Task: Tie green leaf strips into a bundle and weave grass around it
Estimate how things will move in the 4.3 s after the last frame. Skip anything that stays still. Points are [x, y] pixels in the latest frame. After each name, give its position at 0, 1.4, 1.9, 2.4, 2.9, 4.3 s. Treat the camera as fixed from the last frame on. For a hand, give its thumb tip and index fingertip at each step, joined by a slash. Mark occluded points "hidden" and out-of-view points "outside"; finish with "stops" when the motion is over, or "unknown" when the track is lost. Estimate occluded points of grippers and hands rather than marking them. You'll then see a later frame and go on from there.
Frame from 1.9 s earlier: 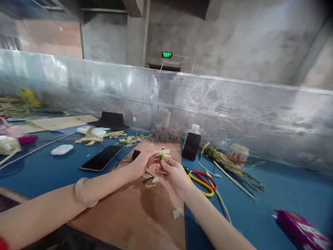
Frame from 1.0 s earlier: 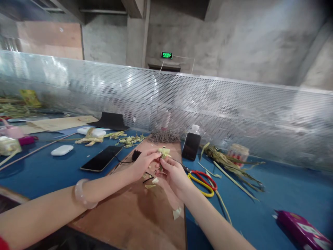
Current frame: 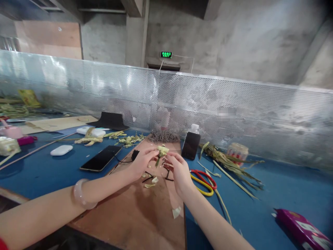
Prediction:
left hand: [160, 152]/[167, 151] [162, 153]/[168, 151] [163, 154]/[169, 153] [165, 157]/[168, 161] [165, 157]/[165, 162] [162, 153]/[162, 158]
right hand: [168, 155]/[167, 155] [169, 156]/[169, 155] [168, 154]/[167, 156] [171, 153]/[169, 156] [170, 152]/[169, 155] [164, 159]/[161, 159]

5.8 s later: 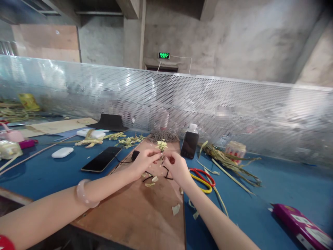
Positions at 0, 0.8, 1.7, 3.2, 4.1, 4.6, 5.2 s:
woven green leaf bundle: [162, 147] [161, 147] [160, 147] [160, 147] [147, 131] [146, 130] [149, 132]
red and yellow scissors: [199, 178] [199, 178] [199, 178] [194, 177] [183, 164] [166, 170] [165, 171]
left hand: [162, 155]/[163, 156] [161, 155]/[163, 155] [162, 156]/[162, 156] [162, 155]/[162, 156] [151, 141]/[152, 139] [150, 140]/[150, 140] [152, 142]/[152, 140]
right hand: [165, 159]/[164, 160] [163, 159]/[162, 162] [164, 158]/[164, 162] [194, 177]/[196, 175] [177, 156]/[179, 161] [159, 164]/[163, 168] [160, 164]/[164, 170]

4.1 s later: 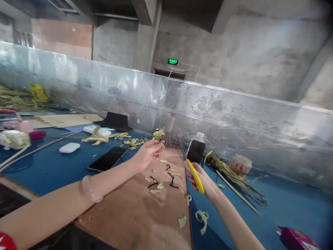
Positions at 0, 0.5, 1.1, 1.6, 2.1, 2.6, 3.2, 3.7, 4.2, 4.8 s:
red and yellow scissors: [193, 174] [176, 178] [175, 179] [175, 179] stops
left hand: [163, 146]/[163, 144] [161, 145]/[160, 145] [163, 147]/[163, 145] [163, 147]/[163, 144] [163, 147]/[163, 144] [162, 148]/[161, 143] [162, 148]/[160, 145] [164, 148]/[163, 149] stops
right hand: [186, 164]/[187, 169] [169, 171]/[171, 175] [170, 171]/[172, 177] stops

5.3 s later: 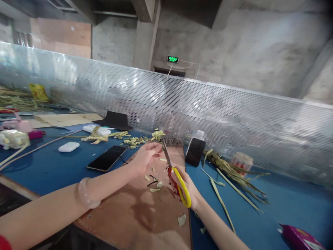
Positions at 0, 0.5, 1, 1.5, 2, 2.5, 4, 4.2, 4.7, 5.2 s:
woven green leaf bundle: [158, 135] [158, 136] [159, 136] [160, 137] [160, 137] [159, 136] [157, 136] [158, 137] [142, 136] [136, 140]
red and yellow scissors: [176, 178] [177, 178] [177, 177] [176, 178] [176, 178] [176, 178] [180, 175] [191, 171] stops
left hand: [164, 146]/[163, 149] [163, 146]/[163, 148] [164, 147]/[163, 151] [164, 147]/[163, 150] [165, 148]/[163, 151] [163, 147]/[162, 148] [164, 146]/[163, 149] [164, 147]/[162, 150] [138, 138]/[138, 139] [129, 138]/[128, 139]
right hand: [171, 170]/[172, 175] [171, 170]/[172, 176] [170, 169]/[173, 176] [170, 171]/[172, 177] [169, 171]/[172, 176] [170, 169]/[170, 178] [175, 167]/[176, 173] [189, 157]/[184, 168] [190, 171]/[197, 173] [192, 171]/[198, 171]

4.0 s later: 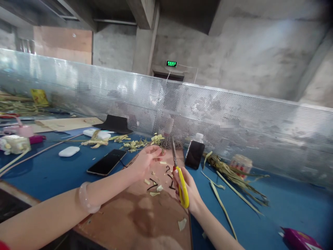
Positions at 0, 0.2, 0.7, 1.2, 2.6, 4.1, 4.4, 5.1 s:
woven green leaf bundle: [157, 140] [157, 141] [141, 140] [136, 144] stops
red and yellow scissors: [180, 178] [191, 174] [193, 178] [193, 176] [195, 179] [202, 187] stops
left hand: [163, 149]/[162, 152] [164, 151]/[162, 153] [138, 142]/[138, 142] [129, 141]/[129, 143] unknown
right hand: [174, 170]/[175, 176] [188, 160]/[184, 171] [190, 175]/[197, 176] [192, 174]/[198, 175] [193, 176]/[201, 175] unknown

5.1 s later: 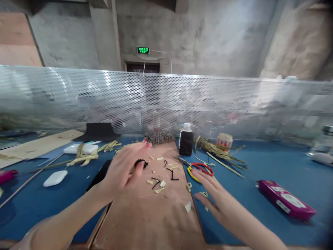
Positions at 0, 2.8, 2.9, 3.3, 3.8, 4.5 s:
black yarn ball: [140, 164] [131, 152] [131, 153] [135, 153] [137, 153] [139, 155]
black yarn scrap: [156, 183] [156, 183] [158, 188] [170, 213] [195, 246] outside
pale leaf scraps: [162, 186] [162, 186] [164, 188] [175, 199] [193, 216] hidden

